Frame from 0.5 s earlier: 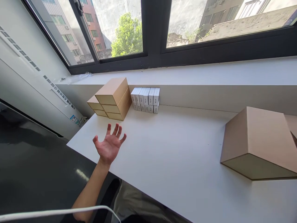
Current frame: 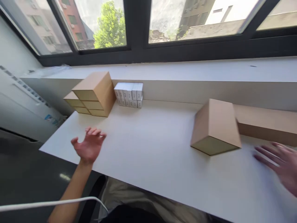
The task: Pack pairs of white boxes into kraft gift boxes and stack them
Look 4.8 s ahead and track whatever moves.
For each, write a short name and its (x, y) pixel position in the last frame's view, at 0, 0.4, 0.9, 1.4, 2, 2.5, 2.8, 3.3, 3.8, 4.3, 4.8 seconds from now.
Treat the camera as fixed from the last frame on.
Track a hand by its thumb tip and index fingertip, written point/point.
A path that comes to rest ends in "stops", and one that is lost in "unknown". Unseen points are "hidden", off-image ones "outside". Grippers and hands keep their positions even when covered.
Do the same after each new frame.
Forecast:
kraft gift box: (215, 128) (215, 128) (212, 127) (177, 149) (153, 157) (150, 152) (154, 155) (164, 149) (161, 147) (151, 143) (149, 141)
left hand: (74, 134)/(86, 130) (95, 142)/(90, 147) (84, 140)/(97, 134) (97, 146)/(93, 156) (126, 149)/(124, 138) (126, 147)/(121, 146) (124, 156)/(124, 151) (124, 157)/(121, 137) (136, 130)/(137, 121) (144, 116)/(144, 117) (144, 115)/(143, 117)
right hand: (276, 138)/(259, 134) (254, 137)/(258, 129) (209, 134)/(213, 124) (197, 176)/(183, 154) (181, 143)/(168, 143) (172, 164)/(178, 171) (180, 157)/(185, 166) (178, 178)/(186, 197) (167, 166)/(156, 160) (143, 93)/(138, 89) (141, 91)/(143, 90)

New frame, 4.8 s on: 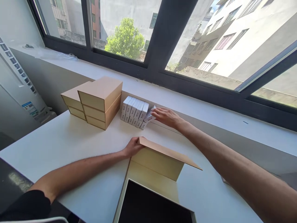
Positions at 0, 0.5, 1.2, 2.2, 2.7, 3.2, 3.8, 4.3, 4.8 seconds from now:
kraft gift box: (155, 189) (153, 204) (158, 206) (157, 202) (154, 202) (152, 199) (150, 199) (152, 196) (152, 196)
small white box: (150, 115) (181, 168) (139, 220) (136, 221) stops
small white box: (143, 125) (143, 125) (143, 125) (173, 125) (176, 222) outside outside outside outside
left hand: (150, 145)/(146, 144) (147, 144)/(143, 144) (145, 144)/(141, 142) (147, 144)/(143, 143) (144, 144)/(140, 143) (144, 143)/(139, 143) (137, 133)/(141, 136) (129, 113)/(139, 113) (130, 112)/(143, 113)
right hand: (151, 116)/(152, 115) (195, 163)/(204, 171) (156, 208)/(153, 207) (179, 124)/(179, 118) (184, 207)/(196, 215) (162, 222)/(149, 206) outside/(151, 221) (162, 222)/(154, 222) (162, 222)/outside

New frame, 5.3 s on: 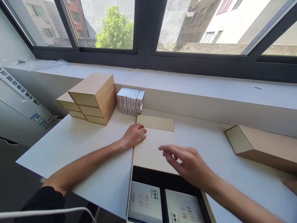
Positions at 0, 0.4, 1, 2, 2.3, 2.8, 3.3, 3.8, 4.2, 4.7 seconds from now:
kraft gift box: (160, 177) (161, 176) (164, 180) (157, 174) (156, 172) (155, 167) (157, 167) (158, 169) (158, 172) (161, 175)
small white box: (140, 99) (140, 99) (169, 135) (140, 207) (143, 195) stops
right hand: (166, 149)/(159, 150) (134, 98)/(141, 91) (180, 135)/(175, 128) (151, 209)/(136, 188) (120, 110)/(119, 106) (116, 94)/(116, 93) (118, 102)/(117, 94) (117, 101)/(117, 93) (142, 93)/(147, 91) (143, 106)/(144, 106)

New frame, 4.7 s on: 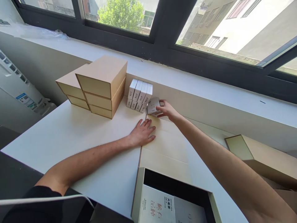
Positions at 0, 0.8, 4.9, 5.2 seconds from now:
kraft gift box: (169, 178) (156, 179) (77, 58) (77, 58)
small white box: (154, 107) outside hidden hidden
left hand: (154, 136)/(154, 128) (151, 136)/(150, 128) (59, 86)/(72, 87) (71, 85)/(71, 86)
right hand: (155, 104)/(155, 104) (210, 218)/(198, 213) (107, 111)/(120, 97) (103, 109)/(118, 98)

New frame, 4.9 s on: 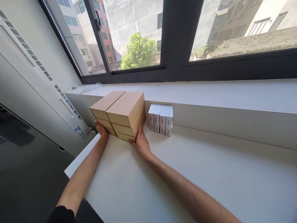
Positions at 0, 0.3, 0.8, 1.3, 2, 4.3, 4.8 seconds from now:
small white box: (169, 116) (169, 116) (169, 116) (169, 116) (169, 116) (169, 120) (193, 122)
left hand: (95, 122)/(103, 121) (103, 120)/(103, 120) unknown
right hand: (130, 139)/(140, 125) (126, 137)/(138, 125) (149, 206)/(147, 178) unknown

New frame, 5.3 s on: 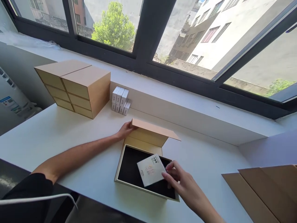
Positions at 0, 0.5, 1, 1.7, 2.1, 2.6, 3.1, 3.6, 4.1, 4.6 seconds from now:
kraft gift box: (148, 162) (146, 163) (147, 156) (144, 165) (145, 162) (145, 167) (147, 162) (148, 163) (145, 166) (147, 170)
small white box: (152, 170) (124, 168) (124, 168) (124, 168) (124, 168) hidden hidden hidden hidden hidden
small white box: (127, 108) (127, 108) (127, 108) (169, 145) (138, 175) (128, 173) stops
small white box: (124, 97) (124, 97) (124, 97) (124, 97) (124, 97) (124, 97) (124, 97) (133, 95) (155, 184) (155, 187)
right hand: (162, 169)/(165, 170) (137, 132)/(143, 140) (130, 108)/(126, 106) (172, 146)/(173, 142) (160, 182)/(157, 185) (143, 169)/(133, 168) (127, 98)/(121, 93) (135, 93)/(135, 89) (151, 170)/(146, 168) (132, 109)/(133, 110)

